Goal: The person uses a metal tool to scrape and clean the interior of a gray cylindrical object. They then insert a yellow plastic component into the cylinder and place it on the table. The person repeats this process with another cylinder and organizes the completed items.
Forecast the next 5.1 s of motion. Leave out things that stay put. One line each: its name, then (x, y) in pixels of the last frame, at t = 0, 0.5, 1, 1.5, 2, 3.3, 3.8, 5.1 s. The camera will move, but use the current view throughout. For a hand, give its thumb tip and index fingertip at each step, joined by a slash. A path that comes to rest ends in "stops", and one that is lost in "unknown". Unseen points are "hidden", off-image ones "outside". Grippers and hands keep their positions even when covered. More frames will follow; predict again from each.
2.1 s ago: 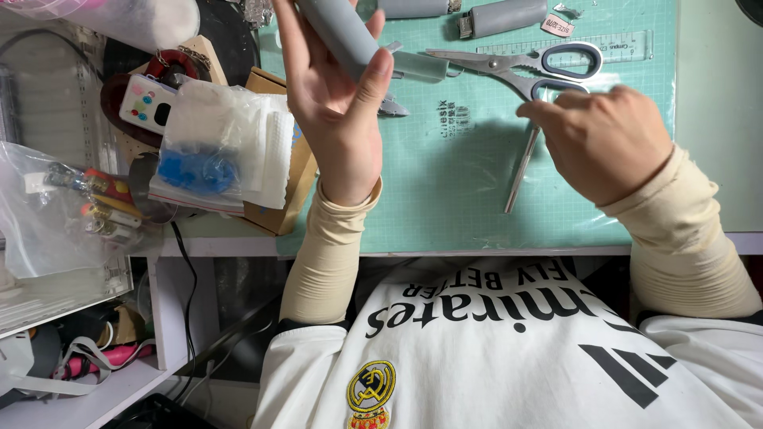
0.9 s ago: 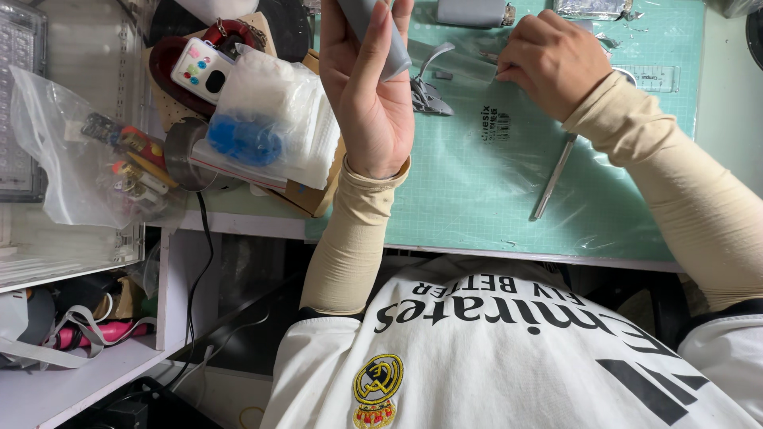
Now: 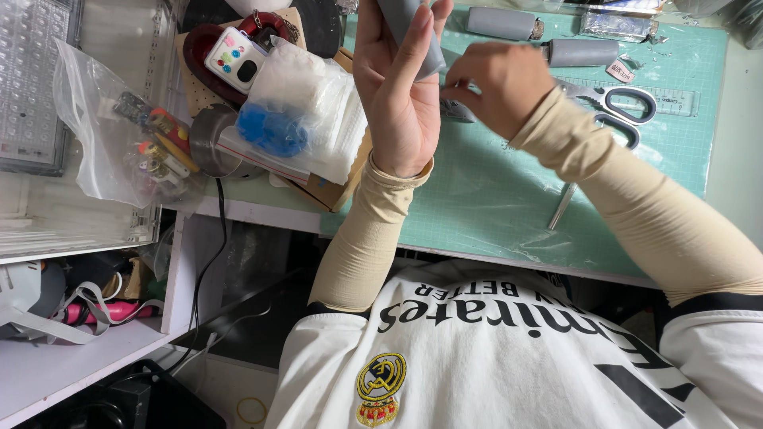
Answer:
gray clay lighter sleeve: (412, 29) (406, 27) (388, 22) (521, 60) (587, 152) (573, 163) (566, 158) (589, 157)
yellow lighter: hidden hidden hidden hidden (627, 119) (649, 121) (623, 126) (626, 114)
left hand: (424, 26)/outside (418, 26)/outside (395, 21)/outside (551, 105)/outside (587, 192)/(604, 82) (600, 175)/(602, 154) (593, 167)/(597, 143) (568, 133)/(615, 134)
right hand: (447, 102)/(455, 89) (476, 96)/(473, 84) (462, 93)/(457, 87) (618, 54)/(609, 25) (643, 126)/(636, 106) (702, 97)/(686, 91) (642, 121)/(636, 107) (680, 126)/(659, 84)

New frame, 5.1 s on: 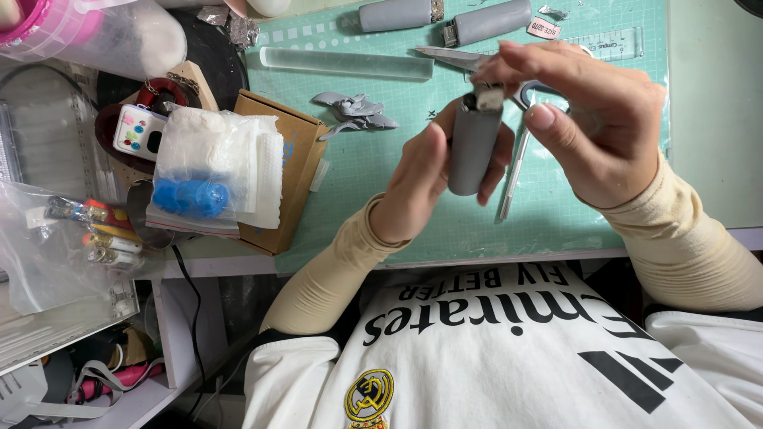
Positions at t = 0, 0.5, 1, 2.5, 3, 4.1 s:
gray clay lighter sleeve: (472, 148) (463, 132) (474, 137) (465, 141) (479, 147) (492, 134)
yellow lighter: (486, 99) (493, 100) (505, 106) (485, 113) (495, 96) (513, 86)
left hand: (435, 132)/(501, 113) (500, 149)/(484, 97) (511, 156)/(487, 84) (495, 145)/(486, 107) (454, 132)/(506, 108) (486, 138)/(509, 111)
right hand: (528, 110)/(503, 63) (533, 99)/(512, 73) (507, 102)/(517, 58) (490, 120)/(502, 109) (542, 78)/(520, 52) (528, 65)/(517, 53)

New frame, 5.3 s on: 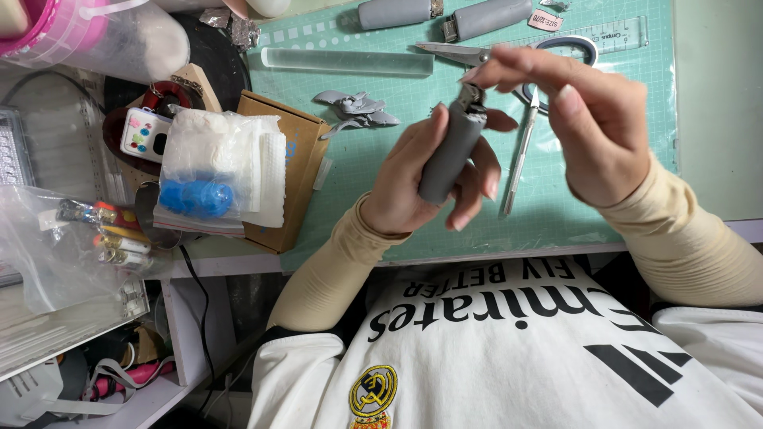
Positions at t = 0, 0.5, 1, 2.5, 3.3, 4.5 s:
gray clay lighter sleeve: (451, 155) (455, 194) (478, 140) (490, 230) (498, 180) (462, 149)
yellow lighter: (471, 100) (497, 161) (500, 94) (636, 67) (582, 125) (474, 102)
left hand: (430, 107)/(505, 132) (413, 105)/(507, 211) (472, 130)/(507, 130) (479, 272)/(518, 222) (491, 171)/(527, 165) (430, 107)/(497, 126)
right hand: (557, 99)/(506, 65) (502, 179)/(492, 143) (505, 82)/(507, 82) outside/(706, 42) (687, 104)/(661, 64) (512, 101)/(482, 82)

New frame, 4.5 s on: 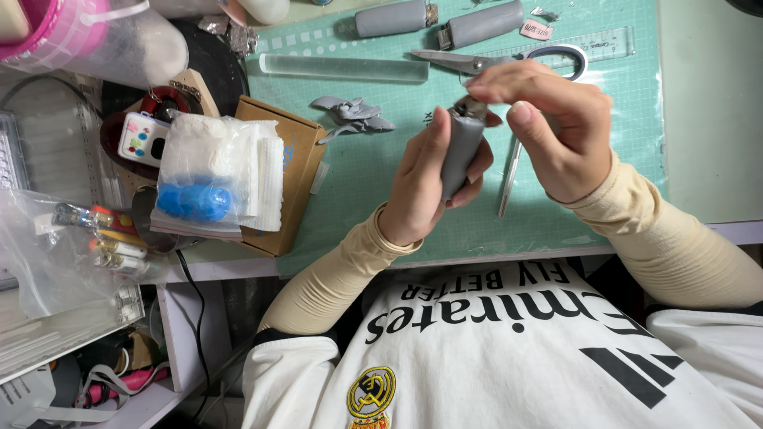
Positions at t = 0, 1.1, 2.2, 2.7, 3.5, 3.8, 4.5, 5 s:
gray clay lighter sleeve: (460, 153) (468, 111) (642, 30) outside hidden hidden hidden hidden
yellow lighter: (472, 107) (432, 80) hidden outside hidden hidden hidden hidden
gray clay-covered lighter: (392, 19) (392, 19) (392, 19) (394, 4) outside outside outside outside
gray clay-covered lighter: (484, 25) (484, 25) (484, 25) (484, 25) (484, 21) (482, 18) (487, 8) (492, 1)
left hand: (429, 111)/(495, 130) (417, 90)/(435, 56) (383, 45)/outside (402, 32)/outside outside (354, 8)/outside outside outside
right hand: (509, 106)/(479, 88) (476, 140)/(451, 77) (648, 60)/outside outside (494, 35)/outside (490, 42)/outside (495, 30)/outside (500, 27)/outside

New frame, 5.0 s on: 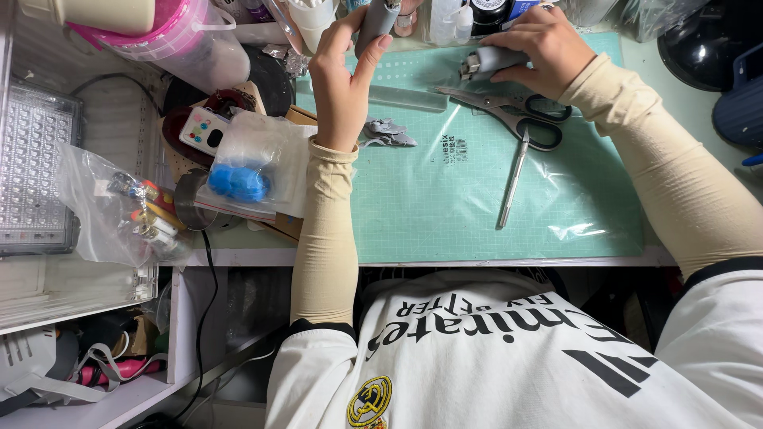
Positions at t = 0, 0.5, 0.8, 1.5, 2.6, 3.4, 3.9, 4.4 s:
gray clay-covered lighter: (377, 24) (353, 17) (352, 20) (352, 26) stops
gray clay-covered lighter: (492, 60) (407, 60) (403, 71) (393, 72) (398, 79) (393, 73) (399, 78) (399, 78)
left hand: (386, 38)/(367, 11) (361, 29)/(344, 5) (362, 29)/(344, 12) stops
right hand: (497, 80)/(489, 42) (413, 80)/(407, 40) (413, 89)/(402, 53) (396, 87)/(390, 45) (387, 50)/(379, 30) (413, 84)/(396, 64) (422, 77)/(423, 56) (423, 87)/(424, 64)

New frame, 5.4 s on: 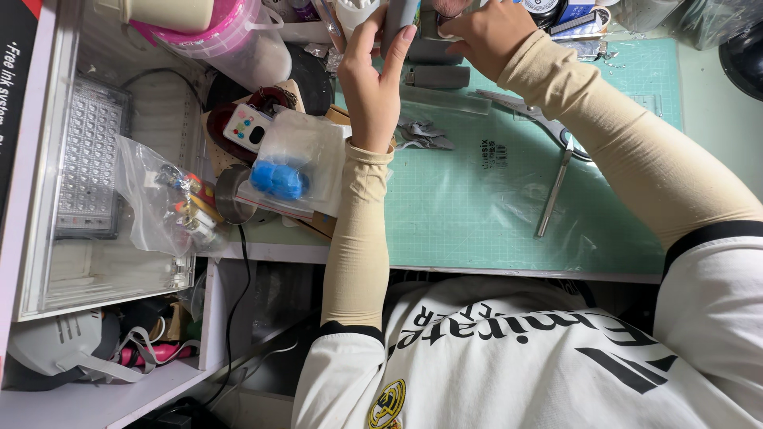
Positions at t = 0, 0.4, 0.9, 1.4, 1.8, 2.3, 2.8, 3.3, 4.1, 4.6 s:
gray clay-covered lighter: (401, 21) (403, 21) (402, 23) (404, 23) (404, 21) (406, 23) (408, 22) (405, 22) (415, 42) (407, 37)
left hand: (411, 31)/(393, 10) (413, 31)/(396, 8) (412, 33)/(395, 10) (414, 34)/(396, 8) (414, 34)/(398, 9) (416, 35)/(399, 10) (419, 36)/(403, 11) (416, 35)/(397, 12) (413, 45)/(411, 44) (405, 36)/(412, 36)
right hand: (448, 51)/(448, 36) (454, 63)/(444, 37) (456, 61)/(444, 36) (459, 58)/(448, 36) (456, 61)/(450, 33) (453, 60)/(452, 35) (455, 65)/(450, 41) (464, 53)/(454, 37) (489, 84)/(461, 67) (497, 80)/(481, 73)

